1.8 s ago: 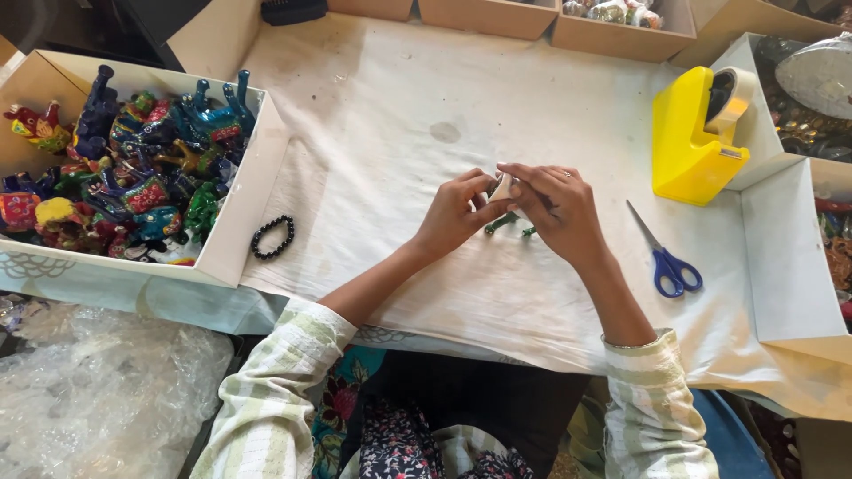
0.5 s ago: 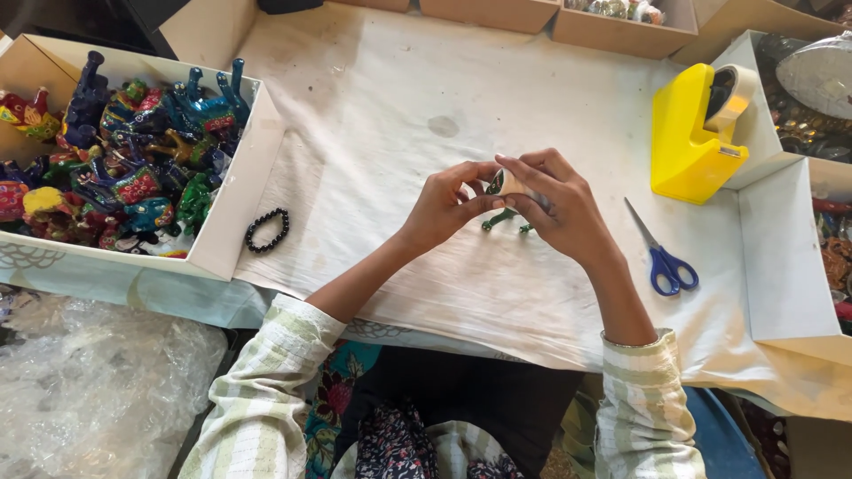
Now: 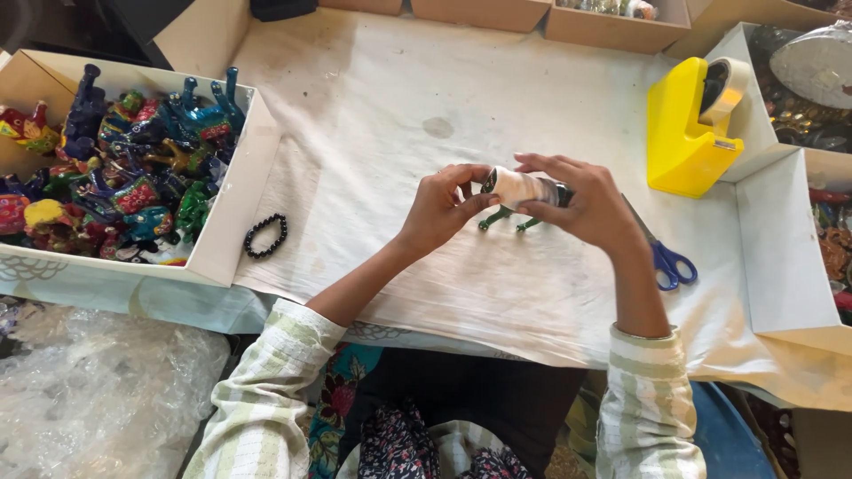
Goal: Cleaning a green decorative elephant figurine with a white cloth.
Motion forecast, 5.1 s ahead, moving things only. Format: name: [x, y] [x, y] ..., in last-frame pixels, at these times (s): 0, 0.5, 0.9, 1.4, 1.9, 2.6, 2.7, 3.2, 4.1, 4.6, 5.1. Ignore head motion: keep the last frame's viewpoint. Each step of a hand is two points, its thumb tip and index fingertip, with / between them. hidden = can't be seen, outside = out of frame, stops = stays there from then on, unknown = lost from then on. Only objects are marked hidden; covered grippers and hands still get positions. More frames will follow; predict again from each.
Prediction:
small white cloth: [522, 188] [523, 184] [524, 188] [523, 188] [522, 186] [525, 187] [523, 190] [519, 186] [519, 185] [526, 189] [540, 206]
left hand: [498, 200]/[494, 175] [501, 199]/[493, 170] [501, 200]/[494, 171] [500, 199]/[495, 172] [500, 199]/[495, 171] [495, 200]/[493, 176] [496, 202]/[493, 176] [491, 196]/[492, 166] [494, 196]/[491, 171] [495, 197]/[500, 155] [496, 200]/[503, 159]
right hand: [518, 211]/[518, 160] [555, 184]/[559, 171] [544, 203]/[542, 170] [539, 198]/[543, 164] [535, 190]/[548, 181] [544, 184]/[554, 171] [541, 188]/[550, 174] [537, 186]/[546, 174] [527, 187]/[533, 178] [525, 203]/[530, 169] [535, 204]/[539, 190]

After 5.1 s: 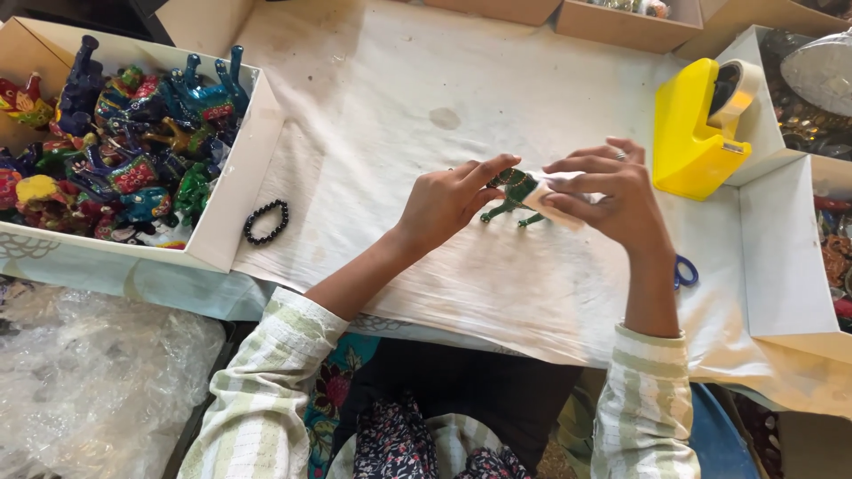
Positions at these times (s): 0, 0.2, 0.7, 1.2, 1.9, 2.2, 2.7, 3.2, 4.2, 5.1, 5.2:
small white cloth: [550, 204] [550, 203] [526, 194] [536, 197] [536, 178] [535, 196] [536, 199] [534, 192] stops
right hand: [545, 202]/[549, 187] [549, 203]/[550, 188] [520, 202]/[527, 169] [516, 211]/[532, 174] [523, 188]/[534, 177] [514, 215]/[530, 173] [510, 224]/[530, 171] [522, 197]/[531, 174] [517, 202]/[530, 171] [520, 202]/[528, 173] [523, 196]/[530, 174]

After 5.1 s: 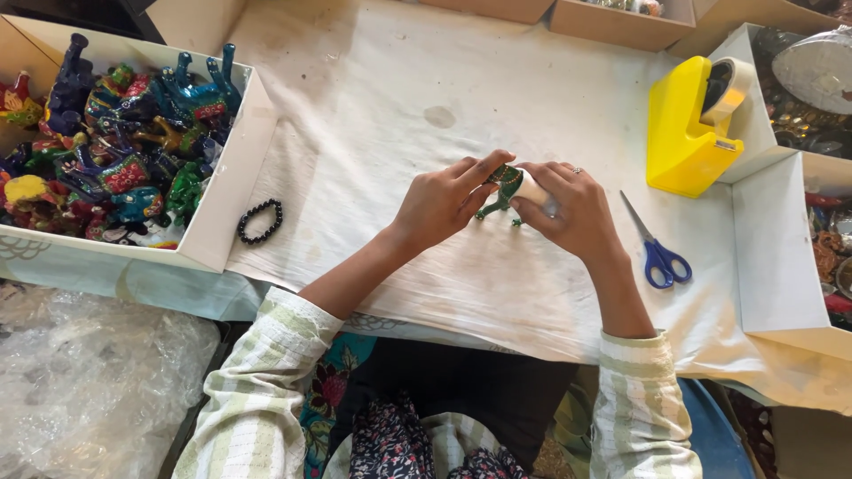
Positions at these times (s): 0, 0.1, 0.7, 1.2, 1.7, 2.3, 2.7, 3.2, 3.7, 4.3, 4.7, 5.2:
small white cloth: [531, 190] [532, 188] [535, 182] [529, 193] [532, 177] [536, 170] [538, 203] [526, 186] [526, 192] [528, 191] [532, 175] [526, 180]
right hand: [515, 199]/[524, 171] [518, 193]/[525, 171] [520, 192]/[530, 175] [505, 209]/[521, 169] [532, 185]/[524, 163] [530, 177]/[531, 171] [534, 200]/[530, 167] [521, 180]/[532, 184] [502, 209]/[524, 172] [499, 210]/[525, 172] [531, 168]/[535, 182] [494, 191]/[533, 181]

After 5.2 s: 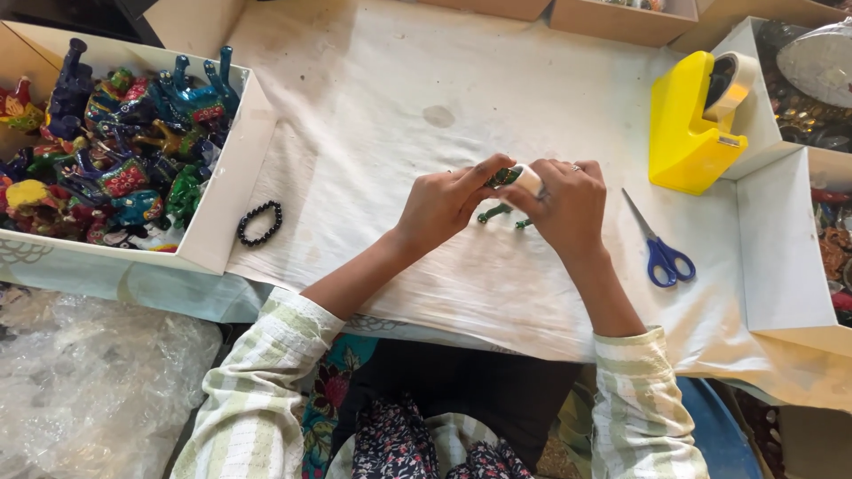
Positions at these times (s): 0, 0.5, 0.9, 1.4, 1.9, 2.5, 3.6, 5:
green painted animal figurine: [506, 184] [508, 185] [513, 191] [530, 193] [513, 194] [512, 193] [517, 198] [531, 187]
small white cloth: [527, 180] [533, 180] [536, 196] [575, 192] [528, 197] [523, 207] hidden hidden
left hand: [498, 191]/[509, 153] [502, 199]/[513, 156] [500, 196]/[511, 155] [498, 193]/[508, 150] [503, 209]/[520, 164] [512, 217]/[521, 151] [515, 220]/[515, 165] [505, 203]/[489, 166]
right hand: [495, 192]/[534, 181] [501, 190]/[539, 183] [510, 226]/[530, 178] [549, 226]/[562, 175] [490, 217]/[524, 180] [513, 187]/[528, 178] [533, 173]/[529, 181] [571, 147]/[559, 189]

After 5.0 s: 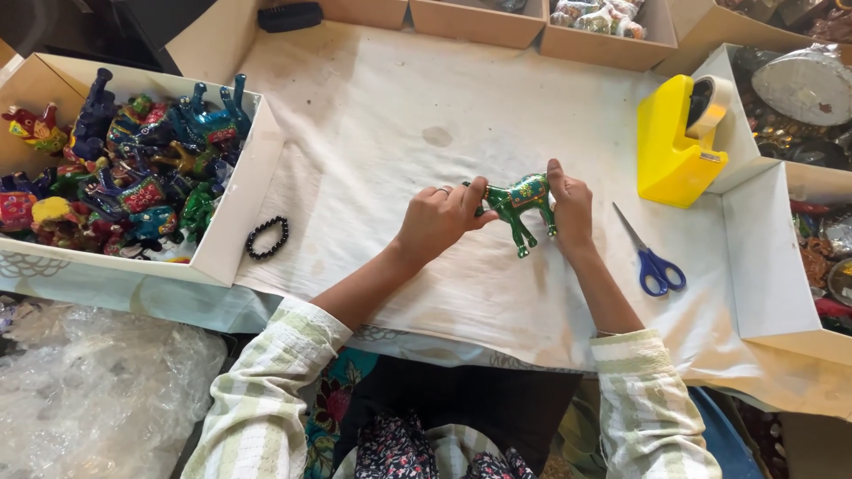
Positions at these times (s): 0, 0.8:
left hand: [496, 213]/[479, 179] [475, 193]/[458, 194]
right hand: [555, 161]/[546, 200] [558, 166]/[537, 184]

